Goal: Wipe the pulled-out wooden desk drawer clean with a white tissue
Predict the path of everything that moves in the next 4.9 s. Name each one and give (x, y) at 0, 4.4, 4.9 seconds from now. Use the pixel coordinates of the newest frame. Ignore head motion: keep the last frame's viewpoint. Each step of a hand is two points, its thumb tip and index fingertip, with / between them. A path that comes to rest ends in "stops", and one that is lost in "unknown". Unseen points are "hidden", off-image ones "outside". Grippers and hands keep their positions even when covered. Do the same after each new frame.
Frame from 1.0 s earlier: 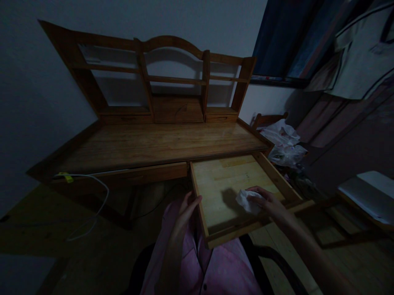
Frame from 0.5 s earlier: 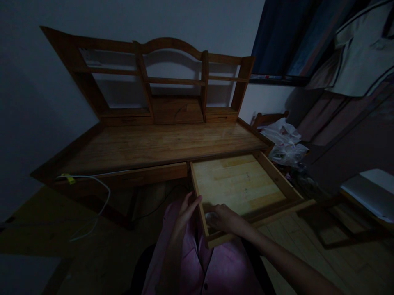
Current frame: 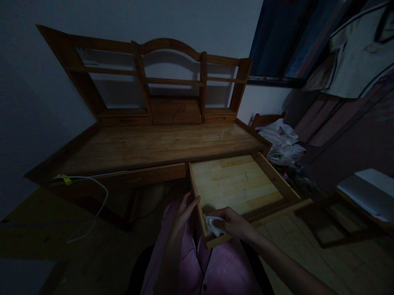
white tissue: (214, 225) (236, 243) (213, 250)
right hand: (215, 225)/(205, 224) (241, 242)/(242, 241) (217, 253)/(223, 255)

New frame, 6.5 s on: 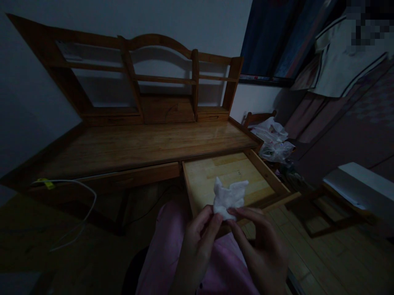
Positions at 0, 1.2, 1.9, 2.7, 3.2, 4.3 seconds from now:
white tissue: (228, 197) (234, 203) (252, 217) (237, 205) (233, 202) (231, 200)
left hand: (223, 214)/(229, 218) (226, 225)/(233, 234) (229, 227)/(237, 222) (228, 222)/(235, 228) (229, 220)/(236, 226) (226, 218)/(231, 226)
right hand: (233, 225)/(236, 213) (237, 232)/(236, 222) (243, 229)/(243, 223) (244, 222)/(240, 226) (243, 217)/(239, 222) (238, 222)/(233, 218)

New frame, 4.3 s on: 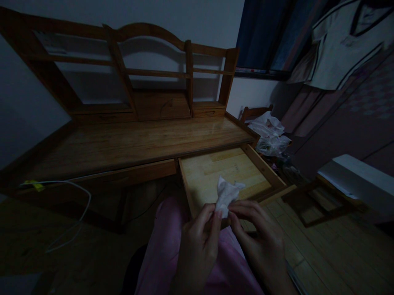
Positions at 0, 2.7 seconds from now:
white tissue: (227, 195) (233, 201)
left hand: (222, 213)/(227, 221) (225, 202)/(226, 202)
right hand: (234, 217)/(229, 213) (239, 202)/(233, 187)

